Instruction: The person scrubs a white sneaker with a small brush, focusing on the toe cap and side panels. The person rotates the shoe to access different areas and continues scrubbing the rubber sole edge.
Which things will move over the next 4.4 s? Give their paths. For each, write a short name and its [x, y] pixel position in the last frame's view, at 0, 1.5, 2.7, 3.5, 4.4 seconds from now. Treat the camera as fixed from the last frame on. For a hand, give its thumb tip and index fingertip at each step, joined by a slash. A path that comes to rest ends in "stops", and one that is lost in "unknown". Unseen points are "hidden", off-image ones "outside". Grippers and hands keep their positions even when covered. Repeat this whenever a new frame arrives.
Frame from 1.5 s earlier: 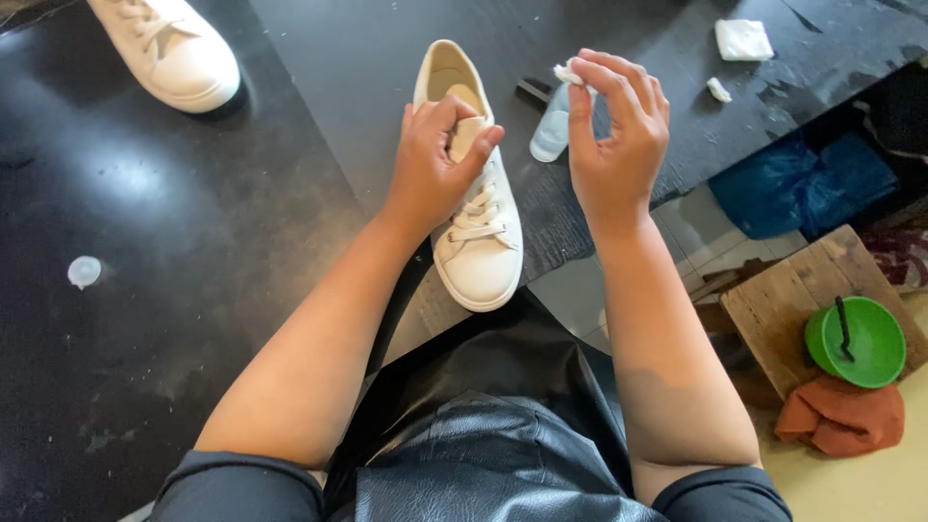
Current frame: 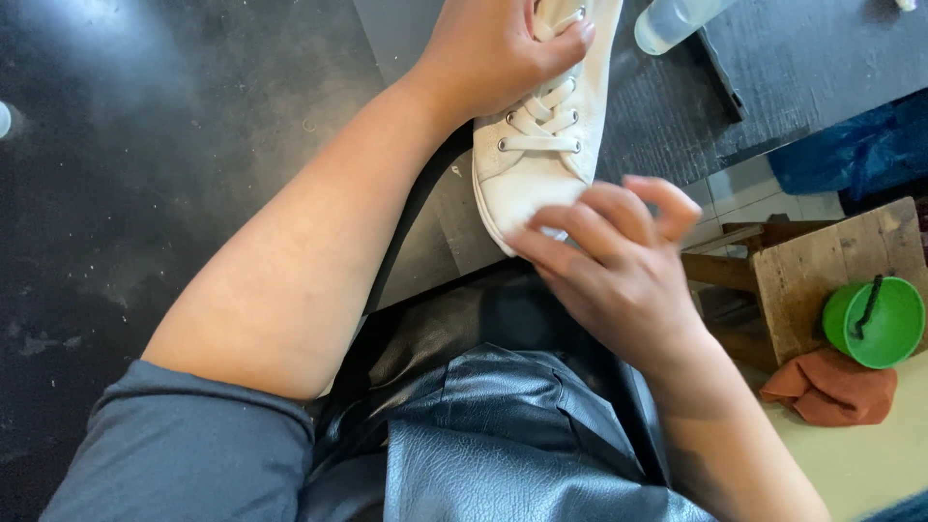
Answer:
small white cotton wad: [551, 233] [517, 218] [489, 211] stops
left hand: [583, 26]/[516, 30] [579, 39]/[545, 32] [572, 36]/[531, 18] [576, 41]/[553, 21] [578, 55]/[552, 28]
right hand: [532, 229]/[514, 235] [530, 228]/[510, 231] [511, 200]/[496, 212] [505, 198]/[493, 214] [508, 203]/[503, 216]

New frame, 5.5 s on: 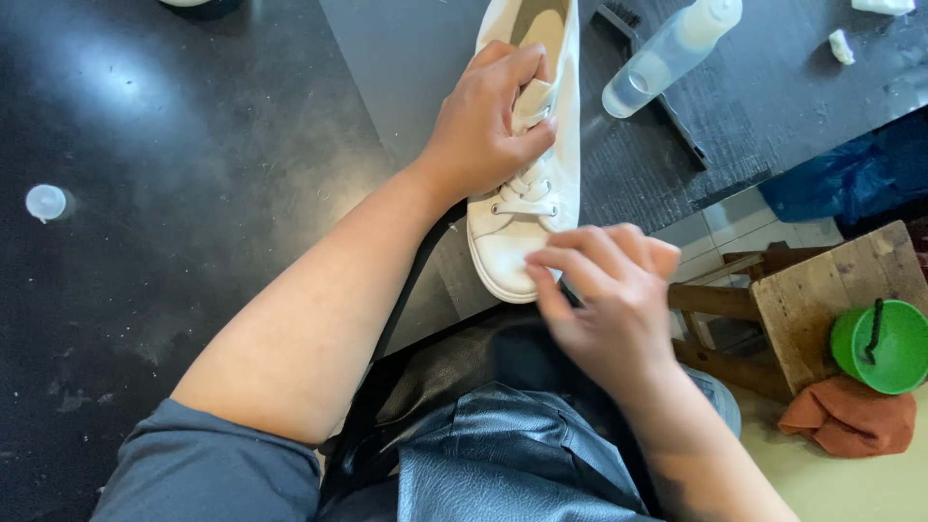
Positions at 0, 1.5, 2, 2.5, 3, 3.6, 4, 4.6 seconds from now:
small white cotton wad: hidden [529, 254] [527, 302] [525, 298] [523, 295] [524, 293] [528, 287] [536, 278]
right hand: [532, 258]/[531, 269] [541, 245]/[528, 256] [547, 303]/[542, 308] [577, 258]/[569, 261] [536, 300]/[525, 298] [536, 296]/[525, 294] [569, 265]/[561, 270] [544, 287]/[541, 284]

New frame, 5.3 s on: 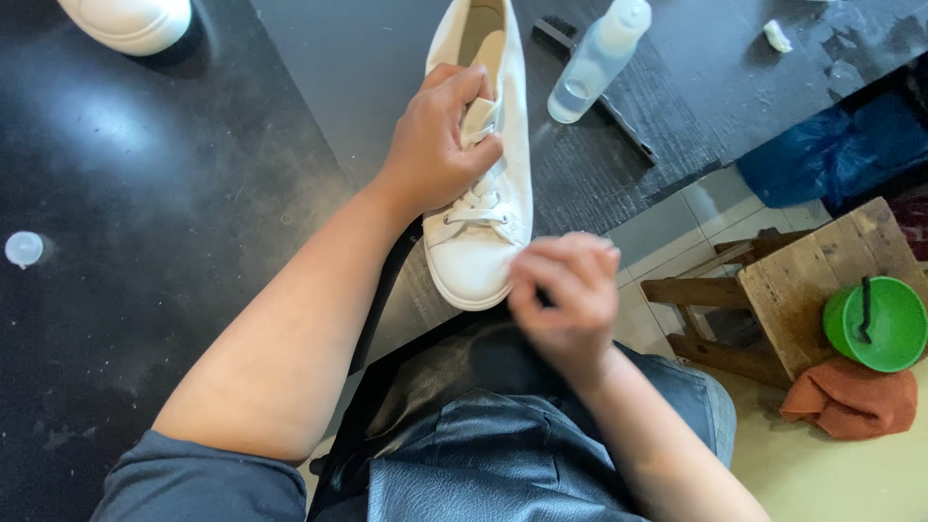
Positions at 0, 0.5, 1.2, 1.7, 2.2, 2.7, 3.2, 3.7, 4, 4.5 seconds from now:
small white cotton wad: [484, 286] [476, 288] [480, 304] hidden hidden hidden hidden hidden hidden [431, 274]
left hand: [491, 140]/[480, 116] [494, 138]/[485, 113] [495, 141]/[486, 116] [494, 137]/[485, 120] [492, 139]/[482, 112] [490, 138]/[483, 113] [493, 133]/[482, 112] [499, 205]/[502, 195] [503, 192]/[507, 179] [492, 167]/[506, 174]
right hand: [525, 259]/[514, 270] [486, 287]/[477, 294] [491, 301]/[491, 303] [483, 295]/[478, 296] [462, 260]/[458, 269] [449, 258]/[447, 262] [472, 280]/[477, 285] [478, 288]/[473, 289] [446, 261]/[446, 259] [440, 269]/[442, 269]

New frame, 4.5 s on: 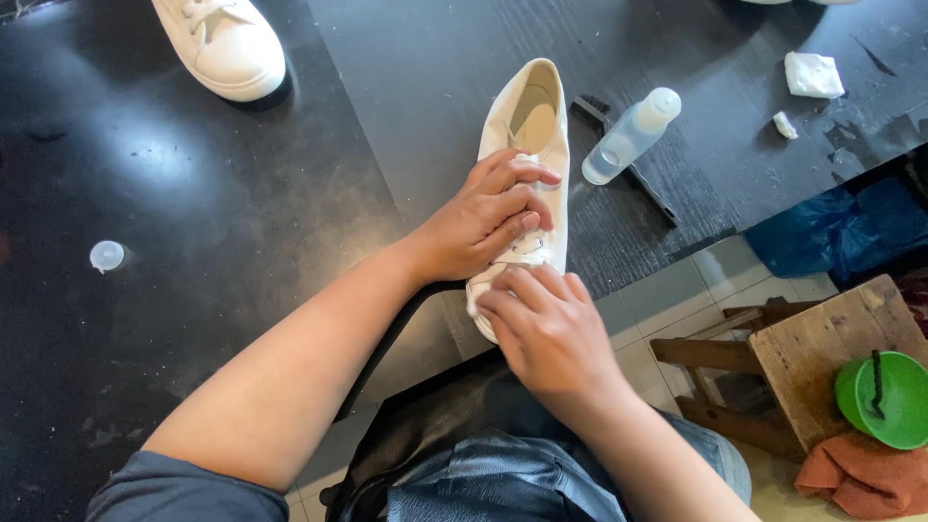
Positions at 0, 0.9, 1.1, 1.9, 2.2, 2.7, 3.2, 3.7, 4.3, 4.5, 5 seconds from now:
white lace-up sneaker: [523, 200] [526, 203] [529, 198] [519, 212] [522, 212] [510, 224] stops
small white cotton wad: [474, 309] [499, 306] [501, 309] [492, 307] [488, 305] [497, 311] [484, 323] hidden hidden hidden hidden
left hand: [536, 219]/[546, 226] [563, 181]/[528, 167] [587, 163]/[556, 171] [565, 184]/[536, 190] [566, 178]/[534, 184] [549, 216]/[529, 177] [534, 222]/[538, 183] [530, 223]/[537, 189] [547, 221]/[538, 200] [542, 222]/[536, 201] [540, 221]/[533, 206]
right hand: [483, 305]/[485, 306] [508, 304]/[505, 300] [511, 306]/[509, 305] [495, 324]/[496, 326] [498, 302]/[493, 298] [506, 313]/[506, 310] [496, 319]/[498, 326] [522, 343]/[527, 350] [540, 347]/[540, 354] [500, 321]/[501, 323] [515, 333]/[521, 339]

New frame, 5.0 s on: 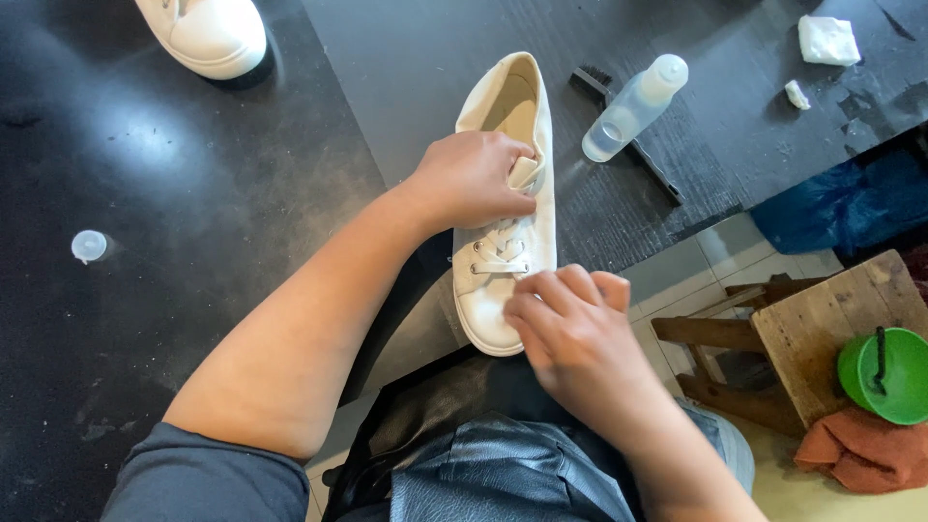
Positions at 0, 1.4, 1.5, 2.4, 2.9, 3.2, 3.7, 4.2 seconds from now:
small white cotton wad: hidden [497, 350] [549, 296] [545, 300] hidden hidden hidden hidden
left hand: [537, 200]/[530, 184] [543, 202]/[535, 177] [542, 200]/[534, 178] [545, 200]/[532, 179] [548, 202]/[534, 174] [529, 204]/[538, 164] [542, 200]/[533, 176] [543, 200]/[531, 181]
right hand: [511, 317]/[517, 323] [507, 352]/[500, 353] [555, 298]/[551, 301] [550, 297]/[548, 302] [517, 330]/[517, 339] [515, 330]/[510, 333] [506, 337]/[503, 343] [542, 309]/[540, 319]

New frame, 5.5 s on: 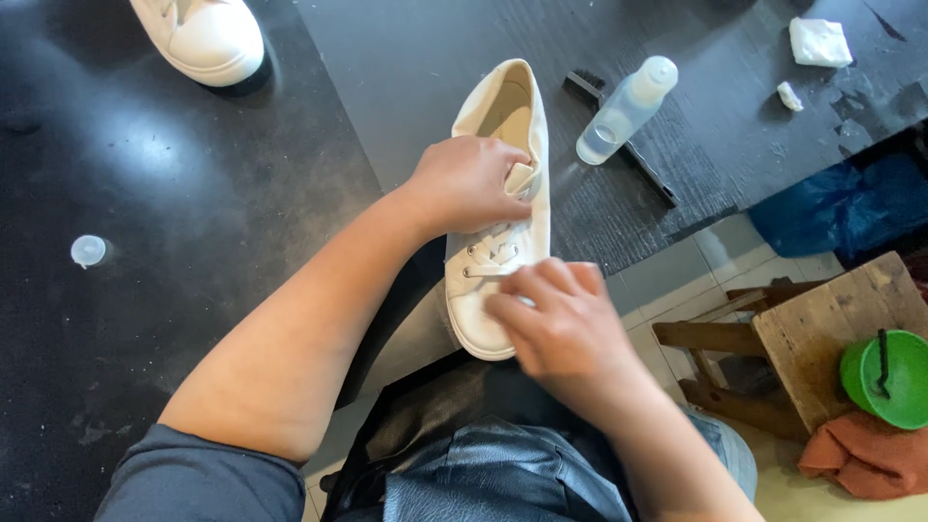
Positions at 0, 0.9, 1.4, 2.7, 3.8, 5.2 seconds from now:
right hand: [493, 310]/[494, 315] [493, 319]/[477, 318] [478, 314]/[484, 318] [499, 335]/[500, 340] [513, 337]/[515, 344] [556, 316]/[550, 324]

